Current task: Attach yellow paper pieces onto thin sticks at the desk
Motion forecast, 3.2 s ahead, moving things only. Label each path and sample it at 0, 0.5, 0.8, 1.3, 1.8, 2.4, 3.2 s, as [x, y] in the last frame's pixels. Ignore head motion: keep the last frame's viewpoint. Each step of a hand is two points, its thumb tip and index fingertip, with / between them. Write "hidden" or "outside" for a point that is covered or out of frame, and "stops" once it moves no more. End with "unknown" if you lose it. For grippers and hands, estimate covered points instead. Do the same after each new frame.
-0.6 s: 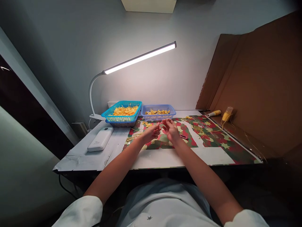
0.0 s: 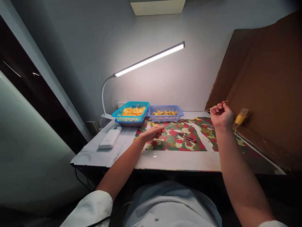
thin wooden stick: [217, 106] [239, 101] [195, 112] [177, 127] [173, 130] [172, 129] [171, 131]
small yellow paper piece: hidden [156, 127] [156, 127] [157, 126] [157, 127] [162, 128] [169, 130]
left hand: [165, 126]/[161, 132] [151, 132]/[151, 131] [154, 131]/[155, 130] [157, 127]/[157, 129] [158, 127]/[155, 128] [164, 128]/[163, 126] [170, 133]/[170, 129]
right hand: [222, 101]/[223, 103] [247, 93]/[246, 93] [195, 107]/[194, 108] [176, 126]/[176, 127] [173, 130]/[172, 130] [173, 128]/[173, 129] [173, 132]/[171, 135]

